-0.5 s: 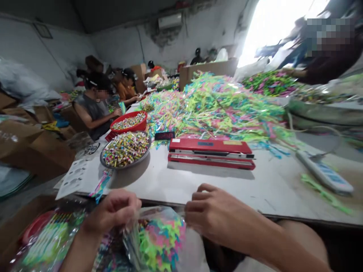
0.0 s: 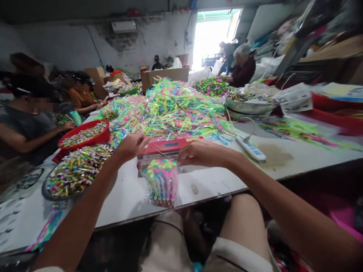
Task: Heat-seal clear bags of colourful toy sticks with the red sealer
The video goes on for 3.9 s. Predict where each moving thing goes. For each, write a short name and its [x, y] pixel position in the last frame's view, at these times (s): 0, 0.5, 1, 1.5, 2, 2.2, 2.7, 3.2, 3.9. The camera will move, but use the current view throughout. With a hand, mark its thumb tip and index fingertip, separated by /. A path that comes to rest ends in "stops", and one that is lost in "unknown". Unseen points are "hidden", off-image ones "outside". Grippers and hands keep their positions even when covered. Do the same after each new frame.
clear bag of colourful toy sticks: [162, 180] [159, 168] [155, 166] [157, 173] [159, 173] [160, 171] [181, 198] [186, 193] [182, 190]
left hand: [152, 138]/[144, 145] [141, 155]/[146, 142] [132, 152]/[132, 144] [153, 162]/[157, 155] [141, 151]/[146, 151] [140, 151]/[145, 151] [154, 164]/[159, 168] [161, 161]/[164, 167] [160, 166]/[162, 173]
right hand: [179, 165]/[180, 166] [180, 158]/[182, 159] [183, 152]/[186, 154] [170, 161]/[171, 156] [176, 160]/[177, 159] [180, 159]/[180, 160] [196, 160]/[196, 162] [192, 157]/[190, 165] [191, 157]/[190, 164]

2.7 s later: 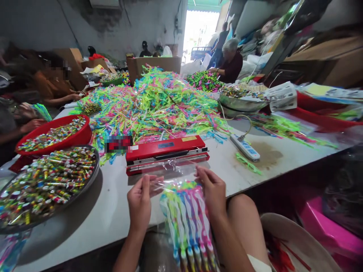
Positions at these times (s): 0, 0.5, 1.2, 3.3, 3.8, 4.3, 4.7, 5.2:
clear bag of colourful toy sticks: [186, 223] [185, 207] [181, 205] [181, 198] [180, 197] [178, 196] stops
left hand: [149, 176]/[155, 178] [156, 167]/[158, 172] [155, 173]/[156, 179] [154, 156]/[155, 157] unknown
right hand: [199, 168]/[197, 168] [190, 160]/[188, 169] stops

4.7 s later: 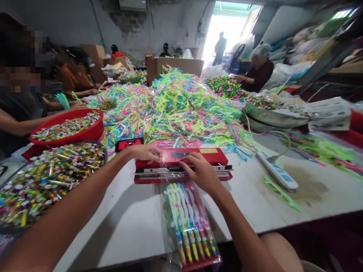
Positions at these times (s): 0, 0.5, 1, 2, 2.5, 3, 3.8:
left hand: [162, 163]/[159, 164] [169, 165]/[165, 163] [169, 162]/[161, 164] [170, 161]/[160, 163] [171, 162]/[163, 163] [171, 163]/[164, 166] [172, 157]/[162, 162]
right hand: [182, 164]/[181, 165] [169, 163]/[169, 165] [192, 160]/[188, 165] [201, 165]/[199, 165] [199, 159]/[200, 162] [196, 164]/[201, 167] [196, 170]/[201, 163]

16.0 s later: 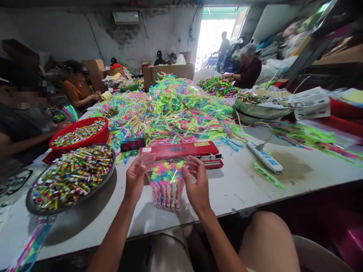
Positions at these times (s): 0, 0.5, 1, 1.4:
clear bag of colourful toy sticks: [167, 181] [169, 185] [173, 185] [190, 221]
left hand: [144, 164]/[149, 157] [147, 164]/[152, 165] [151, 170]/[153, 172] [154, 181]/[158, 189]
right hand: [183, 167]/[188, 159] [194, 170]/[187, 169] [202, 174]/[196, 172] [223, 180]/[223, 183]

